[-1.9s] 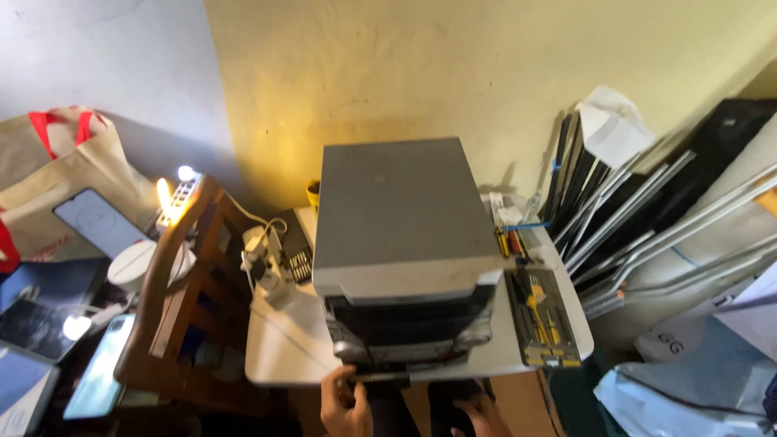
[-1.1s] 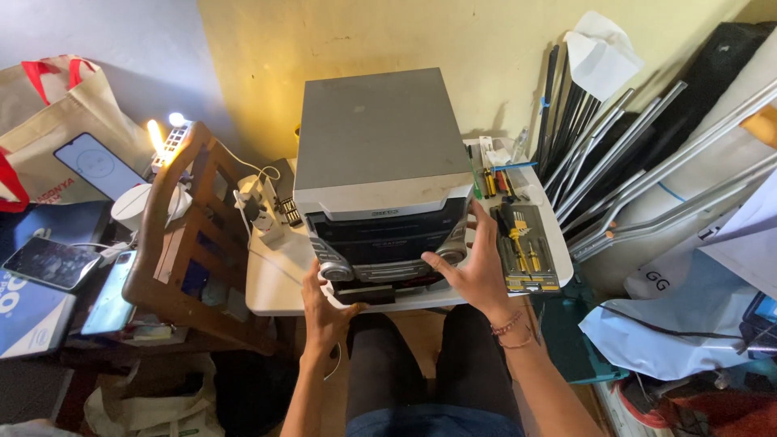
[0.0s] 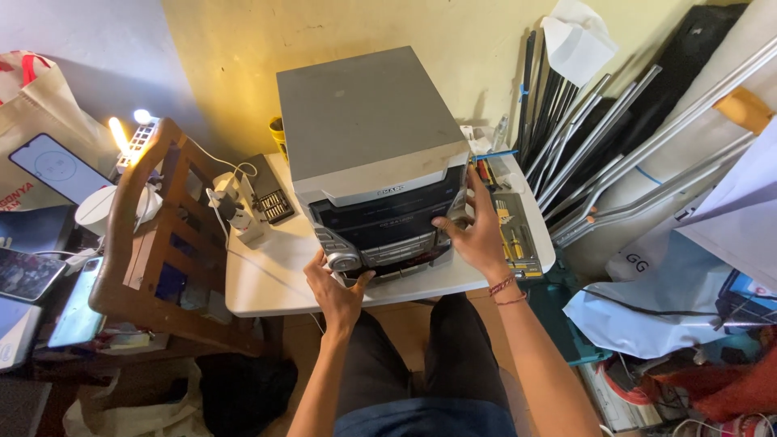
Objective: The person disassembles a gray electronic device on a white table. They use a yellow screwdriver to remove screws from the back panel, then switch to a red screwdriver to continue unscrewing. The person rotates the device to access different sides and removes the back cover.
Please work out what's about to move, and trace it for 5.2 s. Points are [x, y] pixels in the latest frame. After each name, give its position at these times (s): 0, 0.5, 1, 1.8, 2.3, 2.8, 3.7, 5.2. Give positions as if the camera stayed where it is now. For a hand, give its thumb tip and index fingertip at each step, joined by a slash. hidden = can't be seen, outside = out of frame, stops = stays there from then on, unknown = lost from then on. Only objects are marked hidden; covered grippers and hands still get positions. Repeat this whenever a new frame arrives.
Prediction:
gray stereo unit: [374, 164] [376, 163] [385, 158] [377, 167] [361, 166] [365, 154] [355, 146] [377, 158]
yellow and black screwdriver: [513, 239] [513, 239] [513, 239] [513, 239] [513, 239] [513, 239] [511, 211] [471, 162]
left hand: [373, 272]/[322, 249] [352, 249]/[314, 229] [401, 236]/[370, 175] [397, 243]/[368, 186] [398, 243]/[366, 184] [399, 234]/[369, 177] [391, 230]/[357, 176] [343, 186]/[303, 170]
right hand: [433, 225]/[471, 168] [432, 220]/[472, 164] [407, 219]/[444, 152] [407, 227]/[441, 164] [411, 225]/[442, 163] [432, 215]/[456, 156] [502, 208]/[512, 209] [436, 168]/[457, 156]

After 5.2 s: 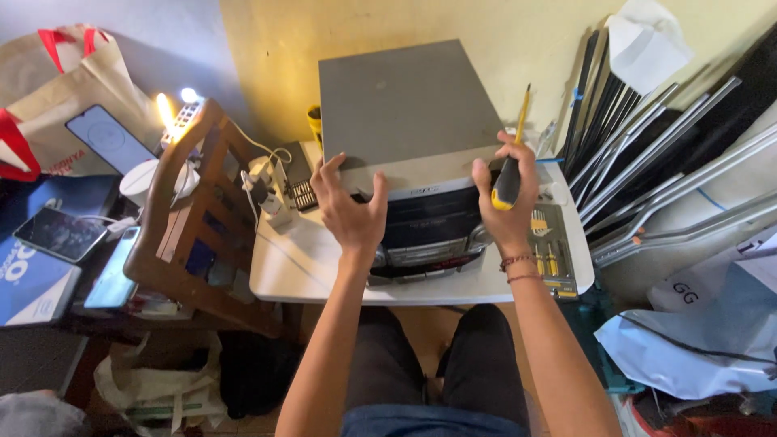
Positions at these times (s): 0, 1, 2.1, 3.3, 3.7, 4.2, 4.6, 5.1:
gray stereo unit: [413, 155] [413, 165] [419, 188] [410, 181] [412, 169] [410, 164] [412, 161] [409, 152]
yellow and black screwdriver: [512, 161] [507, 166] [507, 249] [496, 260] [515, 180] [516, 176] [518, 170] [506, 176]
left hand: [378, 177]/[340, 159] [380, 175]/[345, 162] [378, 173]/[342, 162] [378, 170]/[333, 152] [379, 170]/[334, 150] [378, 177]/[337, 159] [375, 174]/[336, 161] [349, 167]/[320, 151]
right hand: [474, 165]/[498, 155] [476, 163]/[496, 155] [465, 252]/[498, 241] [442, 252]/[488, 251] [463, 182]/[505, 175] [458, 180]/[505, 169] [458, 178]/[504, 165] [446, 184]/[490, 174]

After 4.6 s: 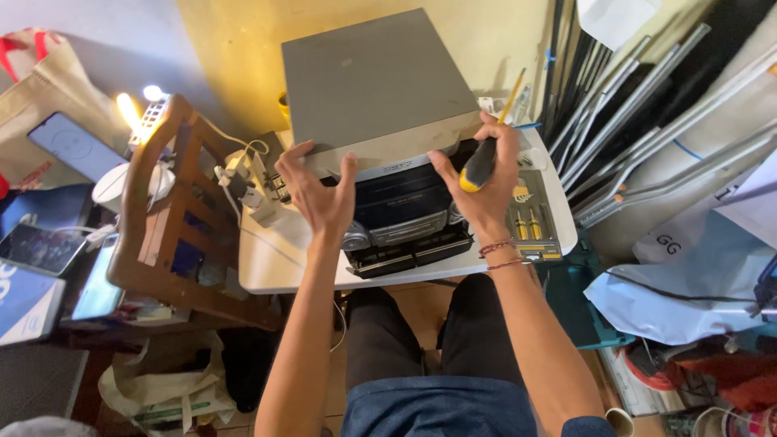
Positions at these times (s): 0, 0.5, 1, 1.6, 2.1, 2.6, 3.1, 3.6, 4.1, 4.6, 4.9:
gray stereo unit: [386, 140] [379, 133] [373, 129] [363, 129] [364, 136] [382, 140] [382, 143] [381, 149] [385, 154] [398, 145] [391, 146]
yellow and black screwdriver: [492, 141] [478, 149] [490, 118] [450, 35] [464, 44] [494, 73] [500, 88] [502, 99] [510, 115] [515, 130] [520, 140]
left hand: [350, 157]/[309, 146] [323, 151]/[291, 137] [319, 146]/[277, 131] [458, 138]/[439, 110] [450, 152]/[436, 123] [415, 187]/[408, 150] [433, 164]/[410, 130] [429, 174]/[407, 141] [415, 187]/[394, 149] [391, 182]/[382, 144] [390, 167]/[383, 143]
right hand: [434, 153]/[478, 136] [422, 161]/[465, 147] [445, 127]/[475, 113] [423, 41]/[443, 24] [436, 44]/[455, 30] [462, 67]/[492, 60] [466, 82]/[496, 75] [467, 92]/[502, 84] [471, 105]/[511, 100] [468, 118]/[516, 116] [483, 123]/[513, 123]

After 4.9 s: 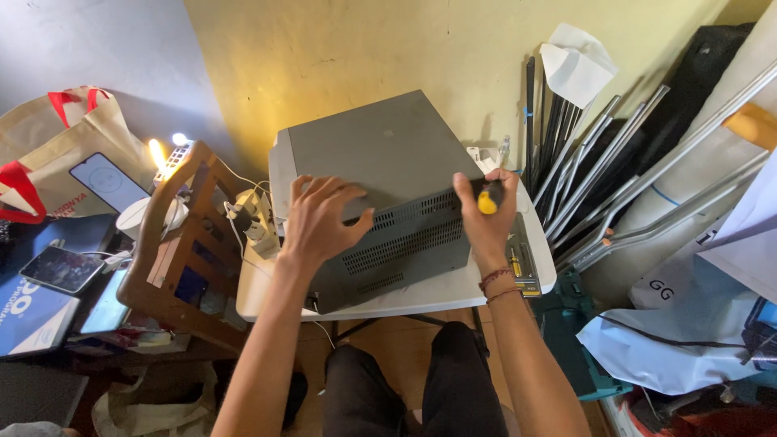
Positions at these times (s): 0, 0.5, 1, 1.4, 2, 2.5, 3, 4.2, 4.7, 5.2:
yellow and black screwdriver: [492, 194] [496, 190] [494, 185] [421, 211] [367, 314] [362, 313] [358, 310] [361, 313] [354, 312] [361, 311]
left hand: [371, 214]/[366, 192] [368, 186]/[382, 174] [322, 187]/[343, 177] [346, 226]/[338, 198] [310, 241]/[311, 215] [302, 260]/[309, 217] [303, 258]/[310, 218] [302, 258]/[306, 217] [298, 264]/[304, 218] [294, 267]/[303, 219]
right hand: [456, 178]/[485, 178] [464, 173]/[485, 176] [451, 183]/[486, 163] [394, 248]/[404, 207] [372, 319]/[363, 301] [368, 320]/[359, 300] [366, 314]/[354, 297] [355, 317]/[354, 293] [361, 306]/[347, 288] [370, 305]/[355, 287]

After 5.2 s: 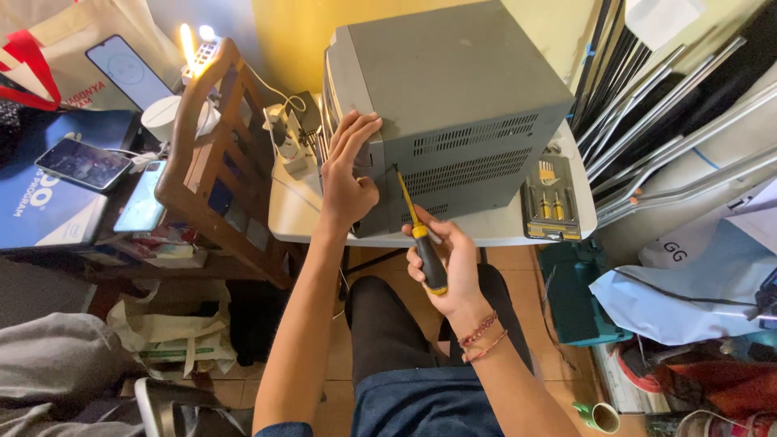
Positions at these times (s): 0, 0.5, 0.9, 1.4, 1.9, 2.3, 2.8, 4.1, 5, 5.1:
yellow and black screwdriver: [419, 231] [417, 231] [416, 228] [405, 230] [409, 229] [403, 235] [409, 230] [403, 231] stops
right hand: [431, 225]/[413, 207] [431, 225]/[409, 216] [433, 231]/[415, 225] [415, 226]/[403, 213] [422, 230]/[406, 214] [412, 231]/[400, 213] [425, 229]/[403, 222] [415, 238]/[391, 225] [410, 229]/[395, 224] [402, 232]/[391, 225]

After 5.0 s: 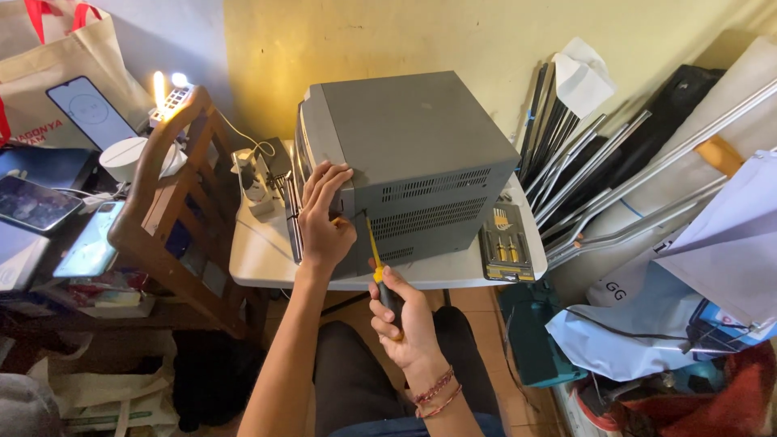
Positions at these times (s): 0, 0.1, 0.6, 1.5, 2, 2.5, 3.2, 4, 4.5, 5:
gray stereo unit: [398, 170] [398, 170] [398, 170] [398, 170] [398, 170] [408, 163] [414, 155] stops
yellow and black screwdriver: [380, 274] [379, 275] [385, 276] [398, 280] [422, 292] [458, 276] [498, 259] [493, 255] [511, 238] [505, 241]
left hand: [337, 213]/[348, 175] [333, 215]/[348, 175] [334, 214]/[350, 174] [334, 215]/[352, 174] [338, 213]/[355, 174] [369, 211]/[358, 175] [422, 166]/[424, 141] [497, 173]/[511, 142] [497, 173]/[502, 155] [499, 173]/[504, 157]
right hand: [389, 271]/[374, 266] [381, 273]/[370, 267] [400, 277]/[377, 262] [410, 278]/[393, 261] [435, 297]/[419, 276] [470, 282]/[459, 266] [502, 267]/[500, 256] [506, 261]/[491, 257] [505, 249]/[513, 232] [518, 248]/[504, 238]

